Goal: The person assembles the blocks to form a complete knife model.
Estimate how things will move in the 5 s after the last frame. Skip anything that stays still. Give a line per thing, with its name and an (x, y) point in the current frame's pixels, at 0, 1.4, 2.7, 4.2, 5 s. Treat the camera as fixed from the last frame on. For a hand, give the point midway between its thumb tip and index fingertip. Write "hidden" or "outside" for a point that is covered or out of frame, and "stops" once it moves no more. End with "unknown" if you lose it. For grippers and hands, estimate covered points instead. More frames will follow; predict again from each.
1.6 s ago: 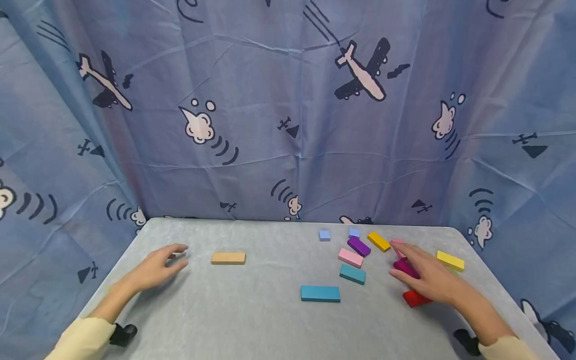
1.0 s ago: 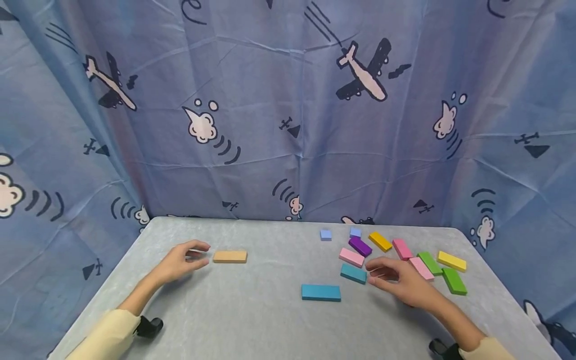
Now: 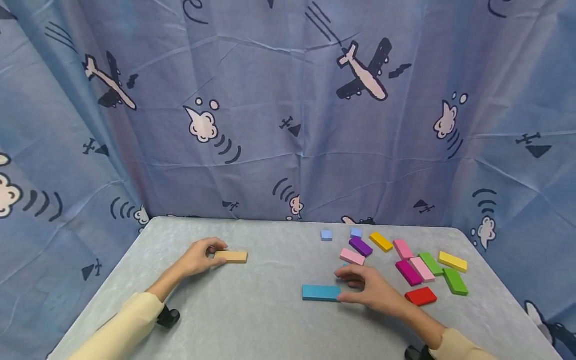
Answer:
long blue block: (321, 293) (314, 283) (278, 262) (262, 257) (263, 258)
right hand: (346, 284) (327, 282) (292, 263) (276, 259) (310, 255)

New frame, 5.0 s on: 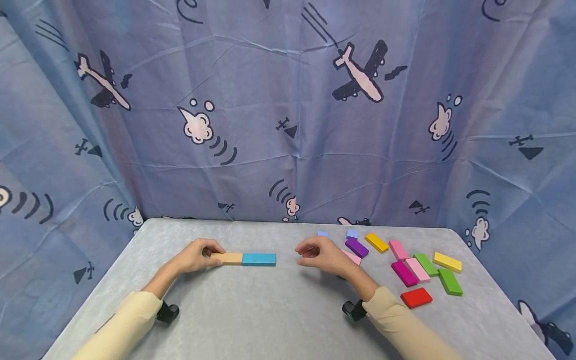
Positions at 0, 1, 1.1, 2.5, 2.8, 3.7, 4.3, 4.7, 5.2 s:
light pink block: (352, 257) (349, 259) (349, 259) (352, 254) (347, 253) (321, 254) (310, 255) (300, 257) (288, 261)
right hand: (307, 257) (359, 256) (359, 256) (360, 253) (355, 252) (329, 252) (317, 254) (307, 256) (297, 260)

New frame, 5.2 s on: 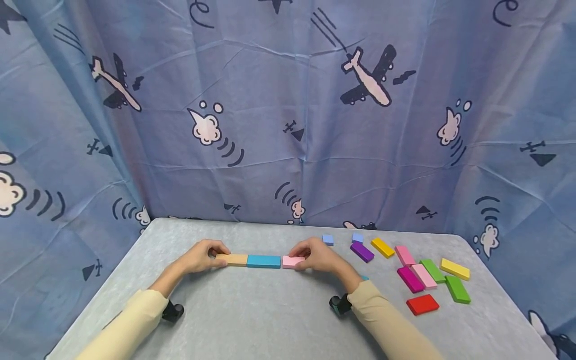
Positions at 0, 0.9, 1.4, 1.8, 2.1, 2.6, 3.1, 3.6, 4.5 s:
short teal block: (362, 278) (362, 278) (362, 278) (362, 278) (362, 278) (356, 280) (355, 280) (353, 275) (335, 268)
right hand: (303, 262) (309, 259) (337, 259) (354, 267) (359, 271) (361, 279) (361, 279) (359, 272) (343, 266)

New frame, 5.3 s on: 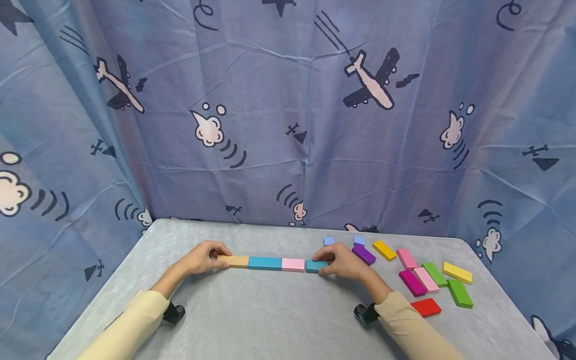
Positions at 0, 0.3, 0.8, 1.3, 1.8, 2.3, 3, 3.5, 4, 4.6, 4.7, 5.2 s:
purple block: (364, 255) (364, 255) (364, 255) (364, 255) (364, 255) (363, 255) (363, 254) (365, 257) (364, 260) (362, 264) (361, 264) (350, 265)
right hand: (325, 266) (323, 266) (328, 263) (356, 252) (373, 248) (370, 252) (370, 254) (372, 255) (371, 259) (367, 263) (367, 263) (357, 265)

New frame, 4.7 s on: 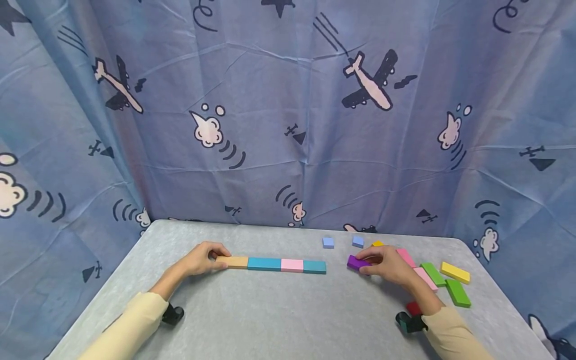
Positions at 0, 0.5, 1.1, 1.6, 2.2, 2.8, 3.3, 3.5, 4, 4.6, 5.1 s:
purple block: (360, 264) (349, 266) (341, 267) stops
right hand: (366, 264) (356, 265) (348, 265) (344, 266) (345, 265) (371, 262) (393, 274) (403, 280) (425, 292) (432, 303) (431, 308)

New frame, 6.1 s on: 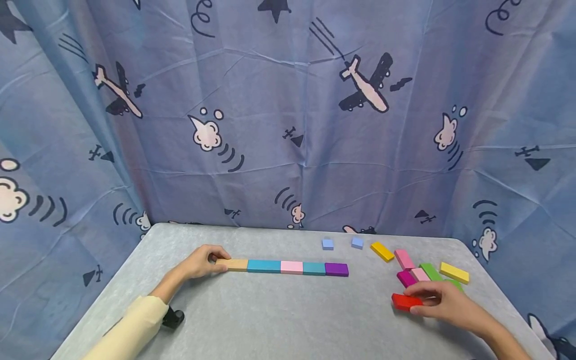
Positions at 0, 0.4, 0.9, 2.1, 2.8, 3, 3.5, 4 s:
red block: (408, 303) (379, 290) (342, 278) (294, 279) stops
right hand: (416, 299) (385, 287) (349, 276) (300, 276) (298, 277) (298, 277) (300, 278) (307, 278)

